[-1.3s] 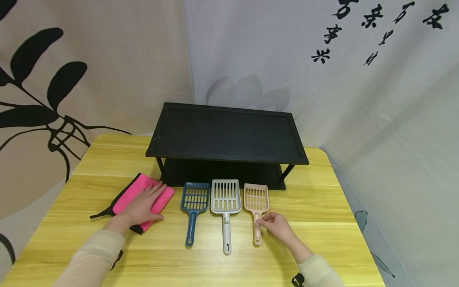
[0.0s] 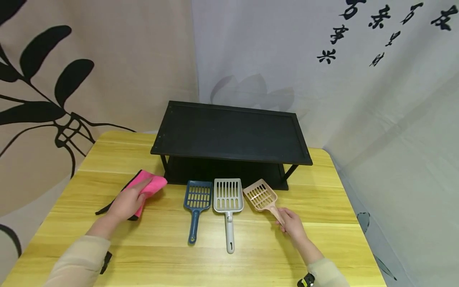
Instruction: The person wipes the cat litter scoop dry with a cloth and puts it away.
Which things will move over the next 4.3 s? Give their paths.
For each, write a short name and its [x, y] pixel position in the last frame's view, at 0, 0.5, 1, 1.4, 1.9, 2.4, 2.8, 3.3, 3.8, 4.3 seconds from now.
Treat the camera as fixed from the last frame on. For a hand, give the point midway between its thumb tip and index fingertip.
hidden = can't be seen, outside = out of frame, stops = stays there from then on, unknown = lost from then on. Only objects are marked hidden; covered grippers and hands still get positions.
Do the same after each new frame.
pink cloth with black trim: [142, 193] [143, 189] [157, 188] [167, 186] [182, 186] [203, 195] [206, 203] [203, 200] [196, 192] [210, 195]
peach litter scoop: [267, 203] [267, 200] [261, 200] [247, 202] [227, 203] [224, 206] [225, 207] [227, 205] [233, 202] [222, 207]
left hand: [145, 185] [138, 179] [151, 177] [162, 177] [179, 177] [205, 193] [213, 210] [206, 206] [197, 194] [214, 191]
right hand: [273, 209] [276, 206] [271, 207] [258, 208] [239, 207] [233, 208] [233, 209] [236, 207] [245, 204] [235, 208]

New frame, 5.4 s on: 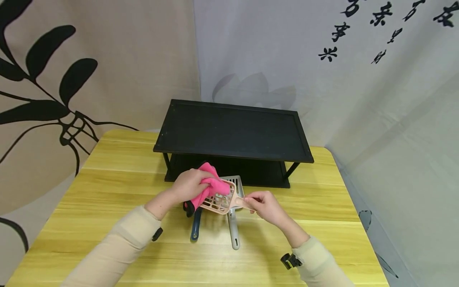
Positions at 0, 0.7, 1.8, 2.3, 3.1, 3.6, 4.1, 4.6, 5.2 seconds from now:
pink cloth with black trim: [207, 187] [192, 180] [214, 186] [208, 183] [212, 184] [210, 183] [216, 188] [210, 195] [200, 192]
peach litter scoop: [227, 199] [237, 199] [230, 200] [233, 198] [233, 201] [236, 199] [231, 203] [240, 196] [259, 186]
left hand: [209, 182] [192, 168] [215, 186] [206, 178] [213, 175] [211, 175] [217, 179] [215, 183] [201, 179]
right hand: [240, 202] [249, 207] [240, 208] [243, 205] [244, 204] [247, 204] [244, 206] [255, 200] [270, 192]

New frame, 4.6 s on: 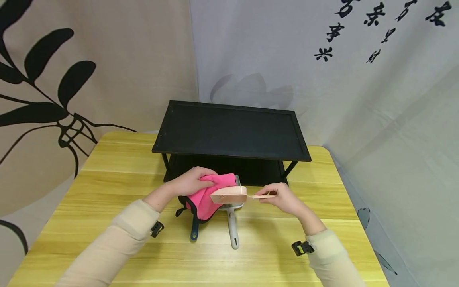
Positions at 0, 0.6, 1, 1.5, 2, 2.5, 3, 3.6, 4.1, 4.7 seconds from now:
pink cloth with black trim: [209, 195] [199, 192] [193, 192] [190, 192] [190, 190] [188, 189] [185, 189] [182, 188] [181, 187] [180, 184]
peach litter scoop: [239, 195] [257, 185] [264, 164] [272, 146] [275, 145] [274, 141] [274, 139] [274, 135] [277, 132] [277, 132]
left hand: [214, 183] [199, 179] [192, 178] [189, 178] [188, 176] [186, 176] [183, 175] [180, 174] [178, 173] [177, 169]
right hand: [253, 199] [268, 191] [273, 176] [277, 160] [280, 162] [281, 165] [282, 163] [282, 159] [281, 157] [263, 179]

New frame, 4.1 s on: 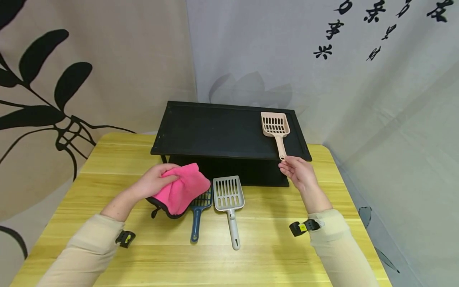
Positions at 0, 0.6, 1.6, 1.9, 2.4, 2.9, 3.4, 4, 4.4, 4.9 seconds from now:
pink cloth with black trim: [180, 189] [180, 186] [179, 188] [179, 188] [180, 187] [182, 185] [192, 191] [208, 205] [204, 201] [193, 190]
white litter scoop: [230, 206] [230, 206] [230, 206] [232, 205] [240, 197] [244, 198] [234, 198] [230, 201] [231, 201] [234, 197]
left hand: [177, 174] [176, 171] [177, 173] [175, 173] [176, 173] [179, 171] [199, 178] [218, 201] [212, 199] [197, 185]
right hand: [281, 157] [263, 180] [229, 223] [231, 221] [244, 205] [251, 206] [241, 205] [236, 205] [239, 205] [242, 202]

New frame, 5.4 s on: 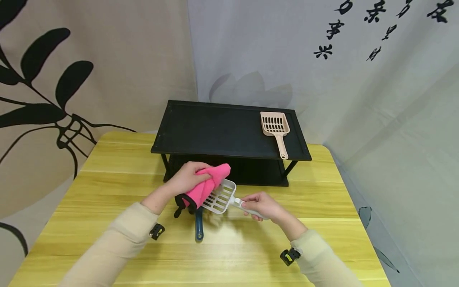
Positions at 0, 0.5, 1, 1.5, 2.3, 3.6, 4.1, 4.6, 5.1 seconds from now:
pink cloth with black trim: [203, 186] [206, 194] [196, 188] [184, 183] [186, 183] [190, 183] [196, 177] [209, 180] [204, 180]
white litter scoop: [229, 200] [223, 201] [226, 199] [234, 201] [239, 195] [242, 194] [233, 205] [232, 198] [232, 205]
left hand: [208, 174] [213, 183] [202, 175] [184, 165] [187, 167] [187, 168] [194, 164] [210, 174] [202, 169]
right hand: [236, 204] [232, 206] [234, 204] [246, 208] [250, 207] [251, 204] [245, 206] [244, 200] [249, 206]

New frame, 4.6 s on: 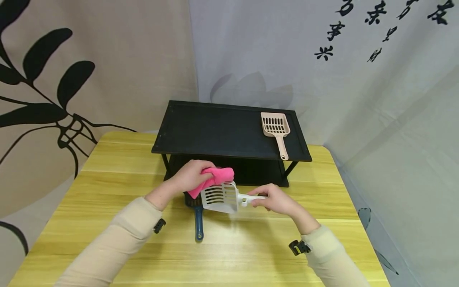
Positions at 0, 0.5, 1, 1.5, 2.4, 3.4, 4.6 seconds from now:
pink cloth with black trim: [209, 180] [205, 180] [211, 198] [203, 196] [176, 182] [165, 181] [154, 185]
white litter scoop: [232, 199] [233, 206] [234, 206] [244, 198] [248, 147] [247, 140] [250, 130]
left hand: [211, 175] [203, 169] [215, 189] [208, 186] [172, 168] [160, 167] [148, 170]
right hand: [244, 200] [249, 206] [251, 205] [262, 200] [257, 163] [254, 171] [248, 161]

